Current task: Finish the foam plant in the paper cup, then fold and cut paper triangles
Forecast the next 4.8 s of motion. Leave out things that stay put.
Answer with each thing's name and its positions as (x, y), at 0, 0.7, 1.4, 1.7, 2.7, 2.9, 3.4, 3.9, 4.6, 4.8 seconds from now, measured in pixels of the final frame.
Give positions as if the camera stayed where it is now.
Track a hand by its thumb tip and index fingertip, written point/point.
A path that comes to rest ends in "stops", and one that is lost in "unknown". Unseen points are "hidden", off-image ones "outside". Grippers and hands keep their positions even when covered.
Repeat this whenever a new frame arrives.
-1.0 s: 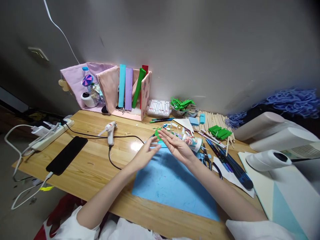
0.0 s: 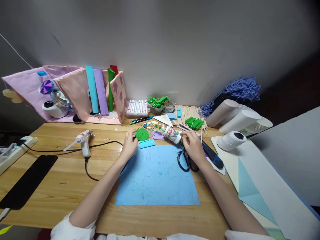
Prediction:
patterned paper cup with green plant: (173, 136) (173, 132) (172, 140) (174, 139) (174, 140) (174, 140) (175, 141) (173, 141) (169, 146) (170, 147)
left hand: (136, 138)/(137, 131) (146, 139)/(148, 138) (162, 129)/(160, 131) (155, 122)/(155, 124) (154, 121)/(154, 123) (147, 117)/(148, 118) (164, 128)/(163, 127) (164, 130)/(161, 133) (165, 129)/(163, 132) (165, 128)/(163, 131)
right hand: (184, 138)/(180, 135) (183, 140)/(178, 141) (179, 149)/(176, 151) (181, 148)/(177, 152) (180, 150)/(176, 152) (180, 149)/(175, 151) (179, 149)/(176, 152) (179, 152)/(177, 155) (175, 153)/(172, 158) (172, 155)/(169, 154)

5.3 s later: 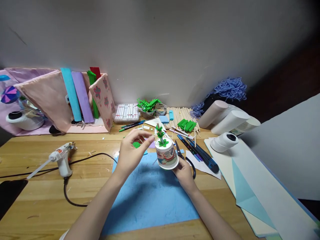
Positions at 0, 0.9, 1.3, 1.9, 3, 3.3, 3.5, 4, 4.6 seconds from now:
patterned paper cup with green plant: (166, 153) (164, 156) (165, 155) (164, 156) (164, 160) (166, 161) (168, 161) (170, 166) (170, 153)
left hand: (153, 138)/(152, 136) (155, 142)/(152, 141) (152, 140)/(150, 140) (150, 139)/(149, 137) (154, 146)/(153, 144) (156, 151)/(154, 147) (158, 154)/(156, 151) (159, 175)/(164, 172) (162, 154)/(156, 137)
right hand: (166, 164)/(165, 156) (170, 163)/(168, 164) (171, 162)/(169, 161) (166, 165)/(164, 159) (166, 166)/(162, 162) (168, 165)/(165, 162) (169, 165)/(166, 162) (169, 165)/(166, 161) (172, 161)/(170, 155)

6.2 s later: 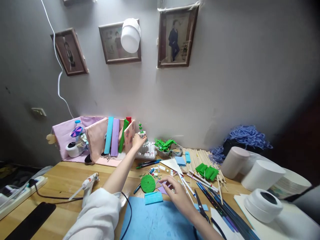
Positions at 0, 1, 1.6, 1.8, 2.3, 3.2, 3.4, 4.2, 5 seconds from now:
green paper disc: (148, 183) (149, 183) (159, 180) (164, 236) (158, 229) stops
black and blue marker pen: (138, 188) hidden (143, 178) (139, 180) (147, 188) (163, 212) (186, 203) (179, 208) (179, 209)
blue pen cap: hidden hidden hidden hidden hidden (141, 218) (144, 223) outside outside
left hand: (144, 136)/(141, 135) (144, 182)/(145, 180) (136, 187)/(137, 188) (133, 191)/(134, 194) (139, 207)/(141, 207) (147, 220)/(149, 219) (147, 224)/(146, 237) outside outside
right hand: (163, 183)/(159, 183) (154, 187)/(154, 178) (162, 184)/(164, 183) (168, 229)/(167, 220) (161, 232)/(153, 227) (146, 214)/(146, 215) (172, 203)/(171, 201) (163, 210)/(164, 211) (164, 211)/(165, 213)

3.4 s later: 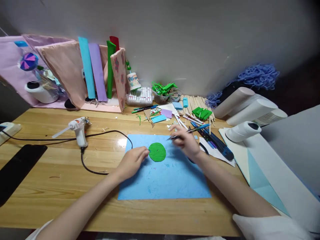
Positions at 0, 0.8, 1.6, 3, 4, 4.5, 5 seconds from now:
black and blue marker pen: (189, 131) (175, 137) (174, 138) (160, 142) (201, 133) (188, 140) (176, 139)
blue pen cap: (144, 150) (156, 163) (156, 163) (152, 162) hidden hidden (163, 172)
left hand: (148, 150)/(146, 158) (156, 167)/(157, 167) (157, 167)/(157, 167) (152, 153)/(154, 156) unknown
right hand: (173, 133)/(172, 132) (161, 141)/(161, 141) (161, 141)/(162, 142) (160, 146)/(159, 131) (189, 125)/(187, 126) (172, 134)/(168, 134) (160, 143)/(159, 141)

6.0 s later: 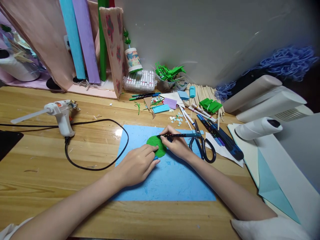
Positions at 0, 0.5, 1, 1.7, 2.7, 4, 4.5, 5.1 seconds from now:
black and blue marker pen: (180, 135) (180, 135) (187, 135) (183, 150) (190, 139) (172, 135) (170, 136) (173, 134)
right hand: (162, 137)/(162, 137) (162, 137)/(163, 137) (167, 140)/(168, 140) (163, 157)/(165, 157) (171, 142)/(173, 143) (155, 140)/(153, 141) (153, 144)/(152, 145) (155, 138)/(154, 140)

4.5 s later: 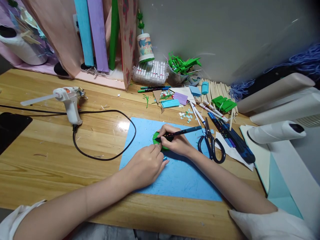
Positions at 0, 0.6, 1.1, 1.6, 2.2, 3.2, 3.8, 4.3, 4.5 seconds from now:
black and blue marker pen: (180, 132) (185, 130) (182, 130) (194, 123) (195, 118) (200, 134) (199, 135) (194, 153) (188, 155)
left hand: (167, 162)/(160, 161) (167, 162)/(161, 159) (168, 161)/(162, 158) (167, 161)/(161, 158) (167, 161)/(161, 157) (167, 161)/(161, 157) (168, 161)/(162, 158) (158, 136)/(156, 148) (159, 136)/(156, 148)
right hand: (161, 138)/(160, 140) (164, 133)/(163, 135) (164, 133)/(163, 134) (173, 123)/(174, 126) (172, 124)/(180, 130) (176, 136)/(185, 143) (175, 138)/(185, 144) (171, 147)/(172, 144) (165, 153)/(166, 153)

